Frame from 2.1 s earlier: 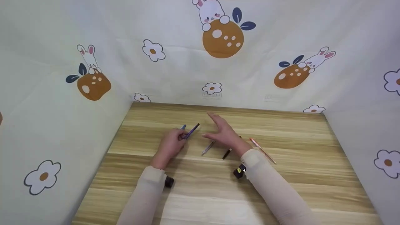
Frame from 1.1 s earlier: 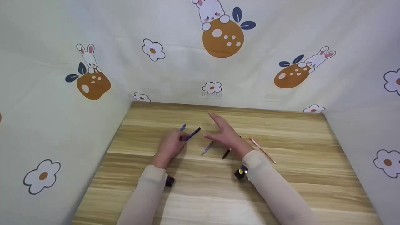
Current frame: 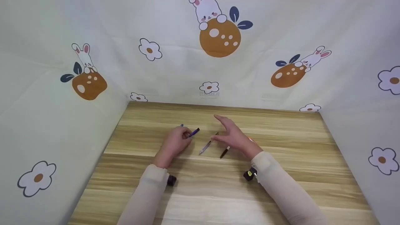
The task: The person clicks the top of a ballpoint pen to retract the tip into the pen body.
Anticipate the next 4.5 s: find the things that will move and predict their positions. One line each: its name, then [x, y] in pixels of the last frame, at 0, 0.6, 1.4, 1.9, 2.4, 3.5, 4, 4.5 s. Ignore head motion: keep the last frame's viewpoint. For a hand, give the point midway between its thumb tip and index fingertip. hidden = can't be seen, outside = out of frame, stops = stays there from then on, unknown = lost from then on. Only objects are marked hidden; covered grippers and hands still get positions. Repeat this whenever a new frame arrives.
clear gray pen: [208, 144] [208, 144] [210, 142] [210, 142] [212, 143] [220, 132] [224, 135] [225, 135]
left hand: [189, 139] [199, 142] [206, 145] [205, 147] [206, 147] [216, 140] [220, 142] [221, 142]
right hand: [210, 128] [216, 132] [219, 134] [220, 134] [220, 134] [227, 121] [225, 122] [223, 123]

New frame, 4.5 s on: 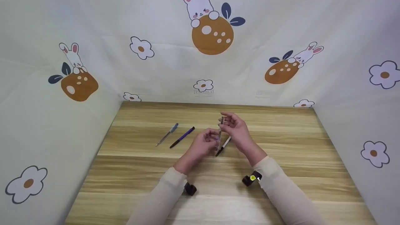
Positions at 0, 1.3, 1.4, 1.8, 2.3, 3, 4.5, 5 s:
clear gray pen: [220, 134] [222, 134] [222, 134] [221, 133] [220, 134] [217, 134] [203, 134] [198, 135]
left hand: [216, 141] [218, 140] [218, 140] [219, 140] [217, 141] [214, 141] [197, 141] [192, 140]

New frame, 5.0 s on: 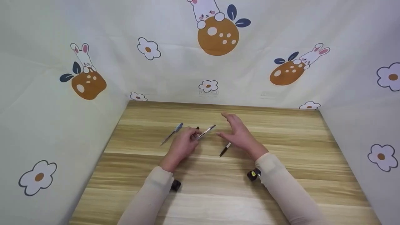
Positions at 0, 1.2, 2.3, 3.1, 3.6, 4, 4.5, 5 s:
left hand: [196, 140] [193, 139] [196, 143] [206, 139] [215, 139] [222, 141] [226, 144] [226, 146]
right hand: [217, 125] [214, 127] [215, 127] [223, 129] [230, 130] [235, 131] [239, 133] [239, 134]

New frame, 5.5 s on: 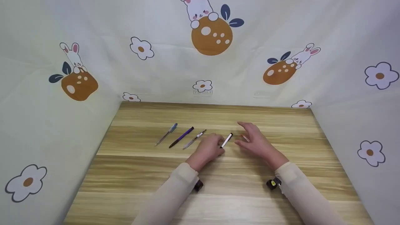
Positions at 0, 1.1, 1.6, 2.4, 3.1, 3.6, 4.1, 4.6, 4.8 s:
black and white pen: [224, 144] [226, 140] [229, 135] stops
left hand: [221, 148] [222, 146] [226, 142] [228, 143] stops
right hand: [234, 134] [236, 131] [236, 125] [232, 124] stops

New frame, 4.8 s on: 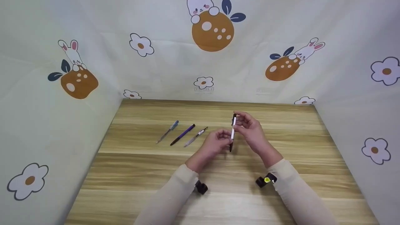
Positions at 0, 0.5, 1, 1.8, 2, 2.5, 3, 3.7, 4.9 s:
black and white pen: [233, 133] [233, 133] [231, 133] [225, 136] [222, 136] [217, 138] [213, 138] [210, 139] [206, 139]
left hand: [230, 141] [230, 141] [227, 141] [220, 142] [218, 142] [212, 142] [209, 143] [206, 143] [202, 142]
right hand: [231, 122] [231, 122] [231, 121] [231, 127] [230, 128] [227, 130] [224, 130] [223, 130] [219, 131]

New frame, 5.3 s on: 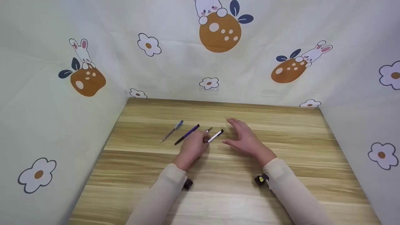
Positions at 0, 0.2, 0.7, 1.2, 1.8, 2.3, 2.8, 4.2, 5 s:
black and white pen: [211, 139] [211, 140] [212, 140] [218, 135] [218, 135] [218, 135] [218, 135] hidden hidden
left hand: [206, 143] [207, 144] [207, 142] [213, 137] [221, 135] [226, 136] [229, 137] [232, 139] [231, 140]
right hand: [222, 132] [223, 132] [224, 132] [229, 132] [237, 134] [243, 136] [249, 138] [259, 146] [258, 149]

